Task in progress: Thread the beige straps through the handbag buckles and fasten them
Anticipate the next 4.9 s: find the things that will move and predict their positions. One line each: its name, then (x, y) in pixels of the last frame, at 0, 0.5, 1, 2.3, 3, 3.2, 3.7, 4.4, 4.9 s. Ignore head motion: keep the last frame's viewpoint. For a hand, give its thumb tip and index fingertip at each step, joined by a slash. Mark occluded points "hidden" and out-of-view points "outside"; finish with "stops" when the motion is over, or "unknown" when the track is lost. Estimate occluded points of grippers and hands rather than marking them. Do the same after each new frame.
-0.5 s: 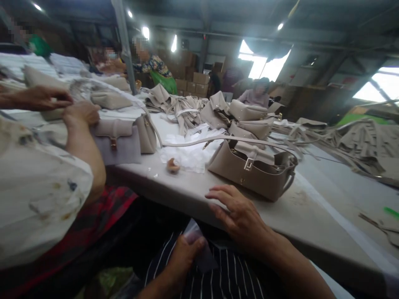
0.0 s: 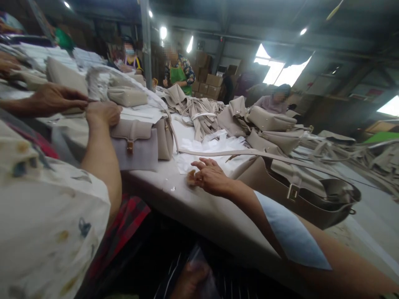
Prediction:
beige handbag with buckle strap: (296, 191) (296, 191) (296, 191) (296, 191) (307, 185) (258, 187) (299, 194) (295, 200) (311, 201)
translucent white protective sleeve: (217, 279) (206, 265) (225, 274) (244, 259) (199, 217) (201, 220) (206, 221) (249, 252) (250, 236)
right hand: (193, 182)/(195, 183) (210, 188)/(213, 186) (242, 290)/(235, 277) (257, 182)/(255, 191) (188, 132)/(191, 132) (199, 132)/(203, 135) (364, 293)/outside outside outside

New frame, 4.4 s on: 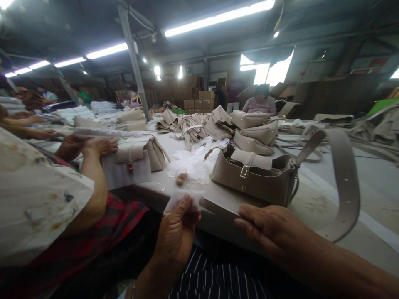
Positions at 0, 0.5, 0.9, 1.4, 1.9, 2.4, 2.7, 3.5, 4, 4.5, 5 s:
beige handbag with buckle strap: (251, 177) (252, 172) (255, 165) (261, 175) (263, 152) hidden hidden (264, 147) (262, 151) (261, 166) (261, 171)
translucent white protective sleeve: (184, 202) (174, 187) (177, 178) (190, 140) (221, 69) (242, 82) (246, 74) (270, 9) (224, 89) (264, 11) (276, 33)
left hand: (192, 195)/(187, 196) (188, 180)/(188, 178) (204, 175)/(201, 183) (213, 29)/(213, 35) outside outside/(272, 7) (298, 1)/(290, 24) outside/(301, 20) outside (293, 4)/(302, 5) (306, 9)/(309, 15)
right hand: (236, 221)/(246, 233) (224, 205)/(236, 218) (215, 190)/(223, 203) (277, 67)/(288, 79) outside (277, 23)/(274, 45) unknown

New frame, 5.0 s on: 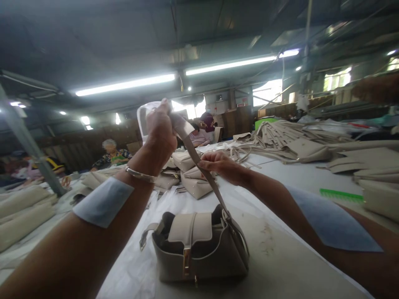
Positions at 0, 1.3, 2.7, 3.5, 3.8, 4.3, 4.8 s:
beige handbag with buckle strap: (198, 249) (209, 253) (203, 253) (187, 257) (180, 261) (164, 274) (144, 285)
translucent white protective sleeve: (147, 116) (194, 170) (185, 194) (171, 193) (164, 197) (142, 204) (117, 207)
left hand: (163, 99)/(166, 104) (212, 168)/(215, 176) unknown
right hand: (195, 163)/(201, 169) (223, 202)/(222, 204) (196, 198)/(199, 196) (193, 215)/(197, 205) (192, 222)/(191, 211) (184, 238)/(193, 233) (123, 222)/(145, 224)

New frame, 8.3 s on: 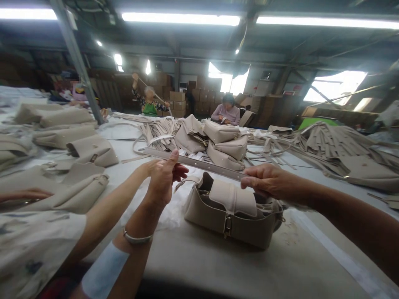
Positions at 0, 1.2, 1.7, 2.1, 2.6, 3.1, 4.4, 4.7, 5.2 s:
beige handbag with buckle strap: (231, 216) (239, 218) (246, 223) (239, 221) (236, 226) (238, 224) (252, 229) (251, 229) (244, 229)
translucent white protective sleeve: (284, 199) (338, 237) (289, 250) stops
left hand: (180, 151)/(185, 164) (194, 147)/(201, 143) (229, 162)/(223, 154) (226, 162)/(219, 156) (206, 158)/(216, 155) (215, 157)/(224, 152) (239, 181)/(233, 174) (214, 166)/(214, 164) (212, 164)/(210, 167)
right hand: (238, 180)/(247, 190) (273, 203)/(264, 212) (272, 192)/(253, 191) (238, 183)/(236, 180) (213, 186)/(213, 174) (218, 182)/(217, 172) (250, 161)/(246, 173) (274, 170)/(275, 188) (251, 182)/(251, 198)

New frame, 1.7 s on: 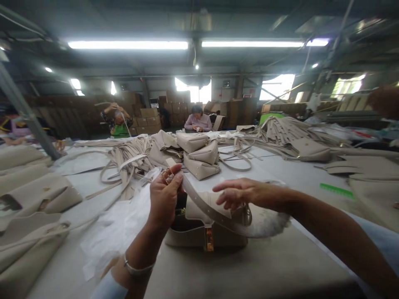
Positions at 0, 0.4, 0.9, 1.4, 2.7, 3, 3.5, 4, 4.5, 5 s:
beige handbag with buckle strap: (207, 226) (198, 227) (198, 232) (197, 231) (207, 231) (206, 232) (201, 234) (202, 239) (206, 234) (201, 239)
left hand: (183, 172)/(180, 165) (178, 173)/(175, 168) (163, 173)/(173, 168) (169, 171)/(179, 163) (191, 189)/(189, 183) (164, 181)/(168, 179) (160, 180)/(165, 182) (170, 185)/(175, 182) (194, 186)/(193, 184) (186, 187)/(185, 186)
right hand: (219, 191)/(211, 193) (193, 191)/(191, 188) (170, 200)/(170, 188) (172, 196)/(171, 186) (195, 169)/(199, 179) (217, 170)/(226, 185) (204, 187)/(211, 200) (195, 191)/(204, 205) (178, 184)/(182, 187) (132, 138)/(137, 144)

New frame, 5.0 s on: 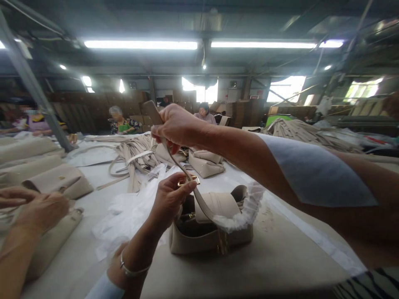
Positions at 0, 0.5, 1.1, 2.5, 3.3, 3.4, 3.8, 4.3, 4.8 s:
beige handbag with buckle strap: (211, 226) (208, 225) (220, 217) (215, 220) (216, 228) (216, 228) (216, 225) stops
translucent white protective sleeve: (246, 212) (246, 212) (242, 193) (243, 203) (232, 201) stops
left hand: (197, 180)/(196, 179) (170, 177)/(174, 172) (182, 178)/(185, 170) (182, 190)/(182, 181) (215, 192)/(211, 193) (213, 192)/(210, 187) (213, 194)/(210, 182) (211, 197)/(208, 187) (211, 199)/(211, 186)
right hand: (152, 132)/(157, 137) (163, 158)/(163, 158) (232, 198)/(239, 194) (215, 196)/(220, 200) (205, 179)/(209, 182) (209, 175)/(213, 181) (219, 167)/(217, 173) (229, 166)/(225, 167) (220, 171)/(219, 176)

